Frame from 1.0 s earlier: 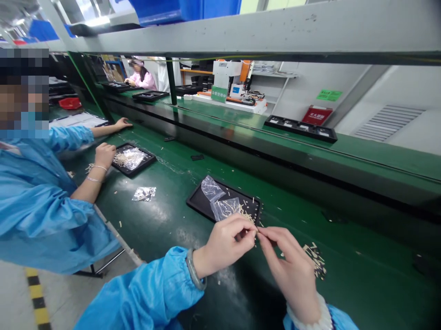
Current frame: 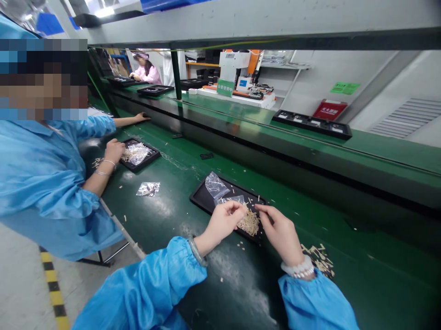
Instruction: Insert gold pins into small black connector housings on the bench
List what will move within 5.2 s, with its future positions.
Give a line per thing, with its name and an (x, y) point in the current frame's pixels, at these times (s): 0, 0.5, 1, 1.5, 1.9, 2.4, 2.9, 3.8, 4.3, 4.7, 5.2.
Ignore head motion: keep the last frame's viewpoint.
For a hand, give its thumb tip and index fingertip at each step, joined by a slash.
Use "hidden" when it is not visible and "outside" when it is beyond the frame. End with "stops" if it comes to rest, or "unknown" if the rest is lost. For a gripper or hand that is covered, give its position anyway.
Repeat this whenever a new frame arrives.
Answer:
small gold pin strip: (254, 207) (250, 210) (251, 212) (252, 214) (263, 209) (257, 209) (259, 210) (264, 245) (259, 242) stops
left hand: (247, 208)/(245, 214) (246, 206)/(247, 212) (248, 215)/(252, 214) (249, 218)/(253, 218) (245, 211)/(249, 214) (246, 214)/(249, 217) (249, 216)/(252, 220) (256, 226)/(258, 229) stops
right hand: (262, 213)/(255, 207) (256, 217)/(252, 210) (255, 219)/(251, 216) (255, 219)/(251, 218) (265, 211)/(263, 214) (262, 214)/(257, 213) (263, 211)/(257, 211) (268, 251)/(264, 247) (263, 248)/(259, 243) (263, 248)/(257, 243) (266, 249)/(260, 242)

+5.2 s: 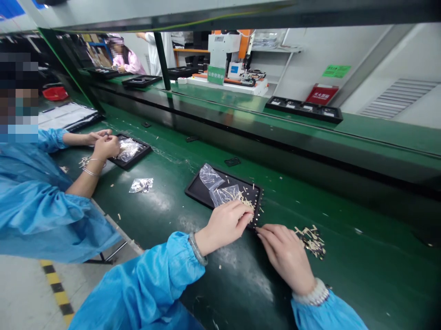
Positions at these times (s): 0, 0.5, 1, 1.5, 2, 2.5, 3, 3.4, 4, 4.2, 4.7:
small gold pin strip: hidden hidden hidden hidden (285, 248) (284, 249) (261, 226) (251, 208) (249, 205) (257, 198) (248, 203)
left hand: (250, 214)/(255, 216) (252, 215)/(255, 217) (252, 216)/(256, 219) (254, 218)/(257, 221) (259, 224)/(261, 227) (266, 240)/(272, 242) (257, 229)/(261, 233) (248, 210)/(251, 214) (244, 207)/(251, 210) (240, 198)/(243, 203) (243, 207)/(250, 209)
right hand: (262, 236)/(256, 229) (307, 248)/(305, 243) (287, 235)/(286, 238) (284, 234)/(280, 234) (291, 246)/(286, 242) (290, 250)/(284, 245) (268, 228)/(264, 225) (256, 214)/(251, 211) (256, 207)/(249, 205) (262, 203)/(257, 201) (252, 209)/(246, 206)

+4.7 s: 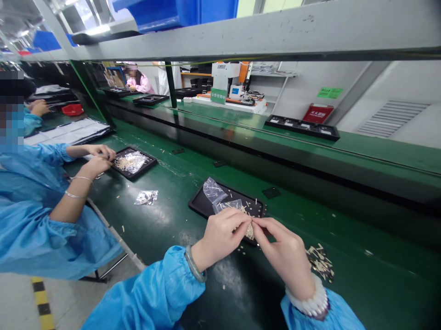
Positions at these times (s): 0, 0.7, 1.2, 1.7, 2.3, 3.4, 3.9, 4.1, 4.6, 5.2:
flat black connector housing: (220, 163) (220, 163) (220, 163) (220, 163) (220, 163) (220, 163) (220, 163) (242, 169) (292, 183) (332, 285)
small gold pin strip: (252, 219) (254, 215) (255, 211) (249, 217) (250, 221) (252, 219) (295, 272) (301, 277) (318, 287) (267, 264)
left hand: (247, 222)/(254, 225) (245, 214)/(245, 217) (244, 212)/(243, 217) (248, 219)/(250, 220) (248, 223)/(255, 225) (249, 220)/(251, 224) (251, 193)/(248, 197) (256, 175)/(252, 173) (264, 182)/(261, 184) (268, 246)/(260, 234)
right hand: (256, 225)/(250, 222) (259, 217)/(258, 218) (258, 216)/(254, 213) (253, 223)/(250, 221) (253, 223)/(249, 223) (254, 220)/(252, 224) (299, 273)/(303, 285) unknown

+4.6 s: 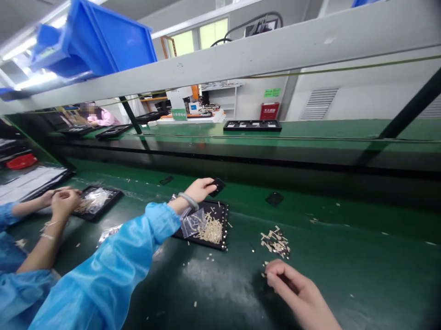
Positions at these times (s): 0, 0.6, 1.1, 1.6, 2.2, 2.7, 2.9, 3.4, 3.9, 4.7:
flat black connector housing: (217, 187) (169, 267) (156, 267) (165, 275) (158, 269) (161, 257) stops
small gold pin strip: (265, 272) (211, 268) (220, 258) (228, 250) (212, 265) (206, 268) (208, 267) (208, 265) (209, 266) hidden
left hand: (217, 187)/(216, 190) (209, 250)/(206, 240) (206, 247)/(210, 245) (217, 267)/(219, 254) (208, 246)/(205, 245) (204, 241)/(201, 240) (204, 240)/(202, 240) (204, 240)/(202, 240) (205, 242)/(202, 240) (204, 245)/(202, 240)
right hand: (267, 273)/(270, 283) (212, 266)/(213, 276) (223, 259)/(222, 267) (230, 247)/(227, 253) (216, 265)/(212, 269) (207, 268)/(209, 277) (208, 267)/(210, 274) (209, 268)/(210, 274) (210, 269)/(210, 276) (210, 265)/(213, 277)

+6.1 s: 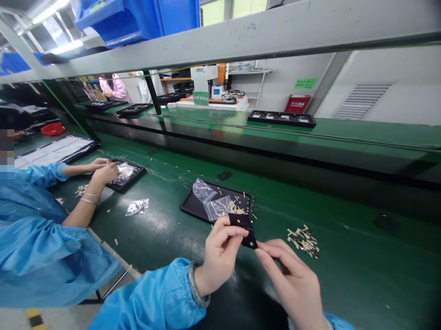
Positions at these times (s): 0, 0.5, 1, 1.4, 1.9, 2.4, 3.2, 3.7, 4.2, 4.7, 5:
flat black connector housing: (243, 230) (245, 231) (245, 234) (247, 235) (247, 236) (247, 234) (243, 230) (245, 226) (245, 230) (254, 235) (257, 240)
left hand: (239, 235)/(248, 234) (241, 236)/(251, 236) (241, 240)/(252, 240) (242, 241)/(251, 240) (242, 242)/(251, 241) (241, 242)/(249, 238) (241, 235)/(246, 232) (243, 231)/(241, 226) (240, 235)/(247, 231) (250, 231)/(256, 232) (254, 235)/(258, 238)
right hand: (258, 254)/(253, 251) (259, 248)/(258, 260) (262, 248)/(260, 260) (261, 245)/(259, 258) (263, 246)/(260, 261) (261, 250)/(259, 262) (258, 258)/(250, 255) (261, 256)/(254, 245) (254, 254)/(249, 251) (264, 253)/(256, 246) (264, 246)/(263, 250)

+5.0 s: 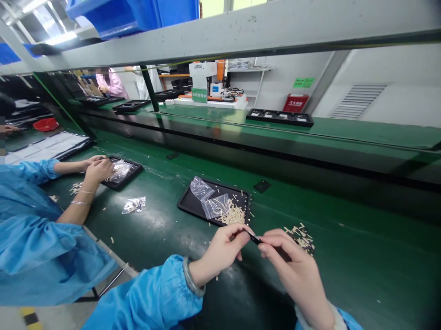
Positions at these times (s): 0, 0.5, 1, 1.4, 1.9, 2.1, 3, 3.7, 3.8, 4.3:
flat black connector housing: (255, 238) (247, 241) (250, 243) (252, 242) (242, 209) (248, 175) (263, 176) stops
tiny black piece with gold strip: hidden hidden hidden hidden hidden hidden (287, 255) (285, 262) (269, 261) (271, 272)
left hand: (251, 233)/(255, 236) (249, 237)/(253, 242) (246, 239)/(253, 245) (244, 235)/(252, 241) (242, 230)/(243, 207) (245, 231)/(249, 218) (262, 261)/(262, 264) (265, 264)/(270, 254) (270, 270)/(271, 257) (267, 270)/(274, 271)
right hand: (261, 244)/(260, 248) (258, 248)/(264, 260) (256, 255)/(267, 267) (262, 234)/(260, 252) (256, 208)/(252, 211) (253, 176)/(251, 176) (292, 258)/(290, 251) (286, 260)/(283, 257) (274, 266)/(274, 265) (271, 266)/(274, 272)

